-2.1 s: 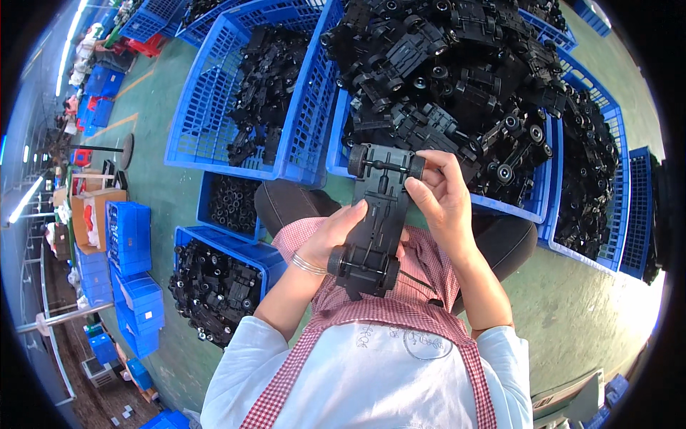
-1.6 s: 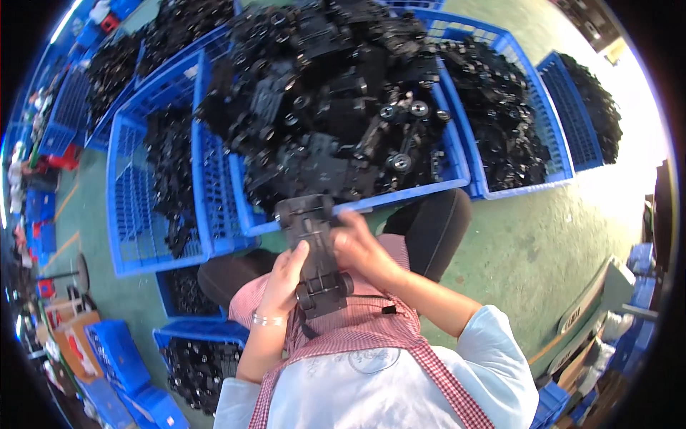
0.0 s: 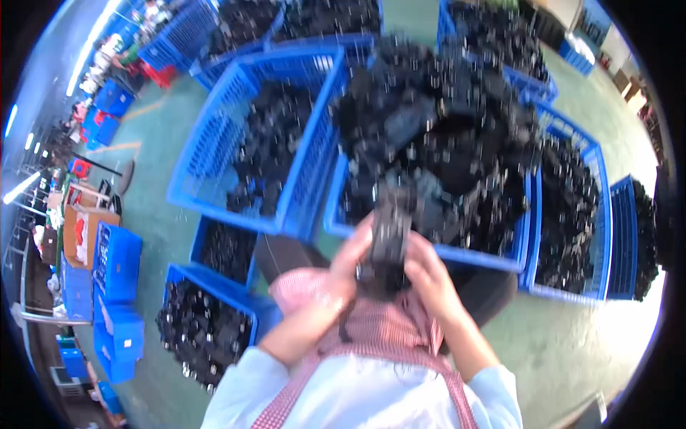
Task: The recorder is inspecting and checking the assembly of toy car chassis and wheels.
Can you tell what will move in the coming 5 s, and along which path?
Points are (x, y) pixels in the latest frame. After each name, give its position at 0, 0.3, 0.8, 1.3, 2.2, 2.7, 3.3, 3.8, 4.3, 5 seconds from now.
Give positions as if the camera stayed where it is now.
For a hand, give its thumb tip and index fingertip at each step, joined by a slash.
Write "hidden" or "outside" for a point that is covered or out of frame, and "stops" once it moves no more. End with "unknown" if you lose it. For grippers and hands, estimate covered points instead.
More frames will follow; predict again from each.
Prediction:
black toy car chassis with wheels: (389, 238) (383, 231) (386, 233) (393, 260) (395, 261) (395, 268) (396, 256) (396, 260) (391, 259) (388, 266)
left hand: (367, 229)/(381, 215) (364, 220)/(381, 206) (371, 224)/(379, 205) (379, 252)/(389, 232) (385, 256)/(394, 240) (388, 267)/(394, 248) (384, 261)/(389, 240) (385, 264)/(389, 240) (381, 260)/(383, 237) (372, 252)/(385, 236)
right hand: (410, 264)/(412, 235) (407, 277)/(404, 249) (417, 271)/(408, 251) (425, 229)/(431, 205) (418, 238)/(421, 220) (421, 244)/(418, 233) (427, 235)/(425, 222) (437, 235)/(428, 218) (427, 240)/(431, 217) (422, 246)/(434, 215)

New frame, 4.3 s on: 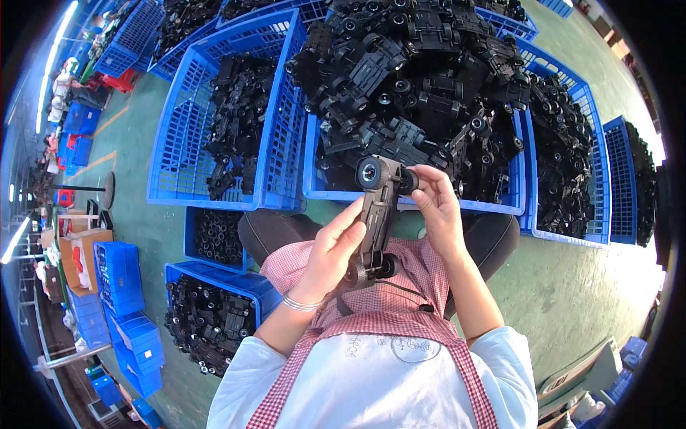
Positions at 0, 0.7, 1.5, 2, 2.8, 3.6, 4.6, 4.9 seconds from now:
black toy car chassis with wheels: (377, 220) (374, 229) (363, 236) (364, 234) (376, 224) (380, 227) (371, 244) (369, 245)
left hand: (364, 224)/(365, 196) (352, 216)/(366, 194) (343, 220)/(368, 205) (344, 216)/(362, 198) (365, 240)/(365, 207) (371, 241)/(377, 212) (359, 231)/(348, 187) (348, 207)/(344, 178)
right hand: (415, 193)/(416, 166) (409, 202)/(418, 164) (404, 221)/(410, 170) (397, 213)/(408, 176) (409, 197)/(409, 169) (417, 188)/(404, 173) (402, 207)/(408, 175) (396, 216)/(401, 173)

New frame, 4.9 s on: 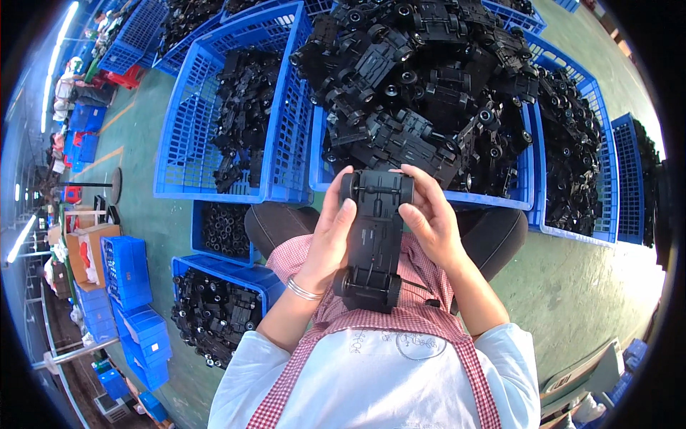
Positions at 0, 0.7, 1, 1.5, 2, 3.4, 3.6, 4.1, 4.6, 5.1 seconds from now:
black toy car chassis with wheels: (375, 238) (365, 233) (381, 238) (384, 240) (361, 243) (368, 243) (367, 253) (358, 250) (367, 251) (371, 260)
left hand: (353, 200)/(350, 170) (336, 193)/(338, 169) (368, 198)/(358, 170) (384, 211)/(365, 176) (367, 237)/(343, 196) (381, 234)/(353, 195) (371, 231)/(341, 194) (343, 209)/(329, 179) (363, 225)/(340, 184) (381, 236)/(360, 193)
right hand: (402, 209)/(408, 165) (396, 209)/(396, 166) (409, 195)/(411, 167) (409, 193)/(408, 171) (394, 209)/(396, 174) (384, 199)/(389, 174) (385, 207)/(385, 181) (395, 211)/(391, 180) (395, 213)/(394, 179) (402, 209)/(399, 185)

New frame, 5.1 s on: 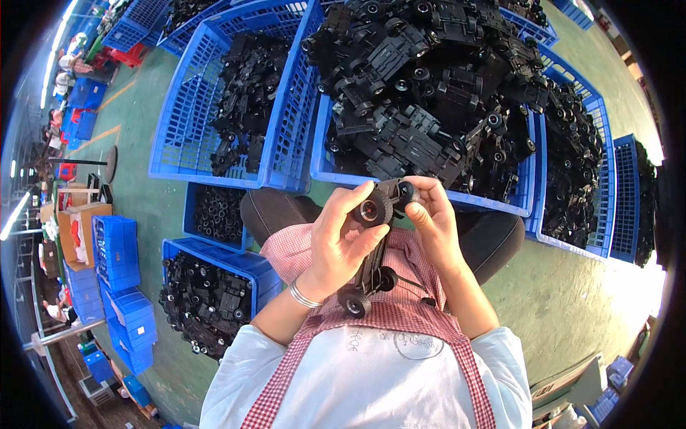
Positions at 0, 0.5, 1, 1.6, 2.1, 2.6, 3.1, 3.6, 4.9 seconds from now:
black toy car chassis with wheels: (374, 253) (370, 242) (375, 237) (378, 227) (371, 247) (358, 244) (359, 236) (361, 234) (381, 214)
left hand: (387, 229)/(370, 184) (368, 205)/(353, 170) (364, 192)/(361, 169) (367, 189)/(356, 177) (354, 195)/(354, 198) (328, 184)/(347, 187) (324, 180)/(338, 185) (337, 183)/(341, 171) (369, 217)/(344, 175)
right hand: (408, 204)/(406, 180) (399, 215)/(408, 183) (405, 203)/(407, 178) (405, 201)/(409, 183) (397, 211)/(398, 191) (397, 210)/(392, 182) (379, 226)/(388, 187) (373, 230)/(391, 185) (390, 219)/(412, 173)

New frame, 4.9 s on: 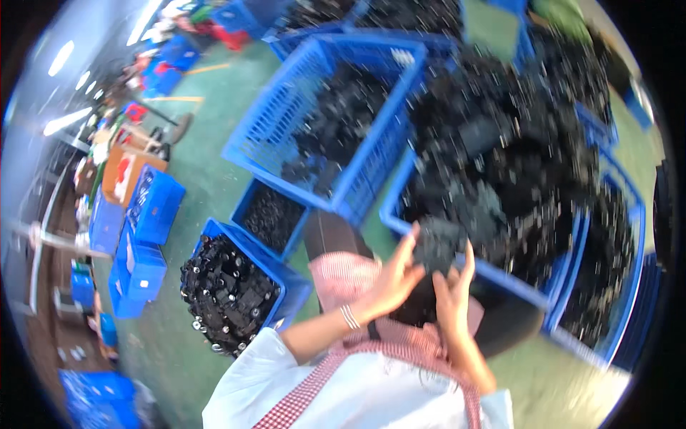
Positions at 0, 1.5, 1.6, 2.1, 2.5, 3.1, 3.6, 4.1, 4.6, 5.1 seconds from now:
black toy car chassis with wheels: (431, 270) (399, 288) (399, 289) (398, 287) (417, 274) (429, 269) (434, 273) (435, 275) (435, 284) (434, 286)
left hand: (420, 270)/(411, 228) (391, 279)/(410, 249) (391, 280)/(411, 250) (394, 276)/(421, 259) (413, 266)/(410, 228) (423, 271)/(430, 230) (422, 274)/(413, 229) (429, 282)/(417, 233) (429, 289)/(439, 244) (429, 286)/(434, 240)
right hand: (437, 276)/(466, 242) (442, 281)/(443, 261) (442, 280)/(444, 261) (444, 276)/(440, 254) (449, 261)/(458, 243) (465, 243)/(452, 245) (447, 266)/(461, 239) (445, 269)/(463, 232) (475, 251)/(465, 237) (479, 256)/(465, 243)

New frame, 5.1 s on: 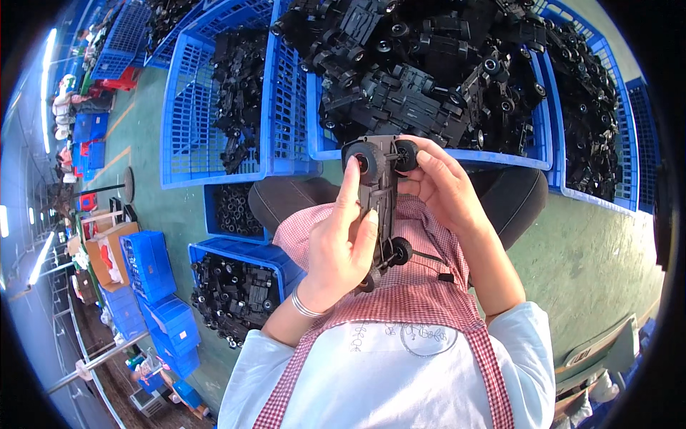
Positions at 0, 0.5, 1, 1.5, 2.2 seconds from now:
black toy car chassis with wheels: (379, 211) (381, 211) (385, 214) (382, 214) (340, 179)
left hand: (373, 215)/(345, 161) (373, 215)/(344, 162) (374, 218)/(362, 164) (375, 218)/(365, 165) (319, 175)/(288, 146)
right hand: (424, 150)/(399, 141) (424, 150)/(399, 148) (425, 155)/(395, 152) (424, 159)/(398, 144) (396, 223)/(383, 187)

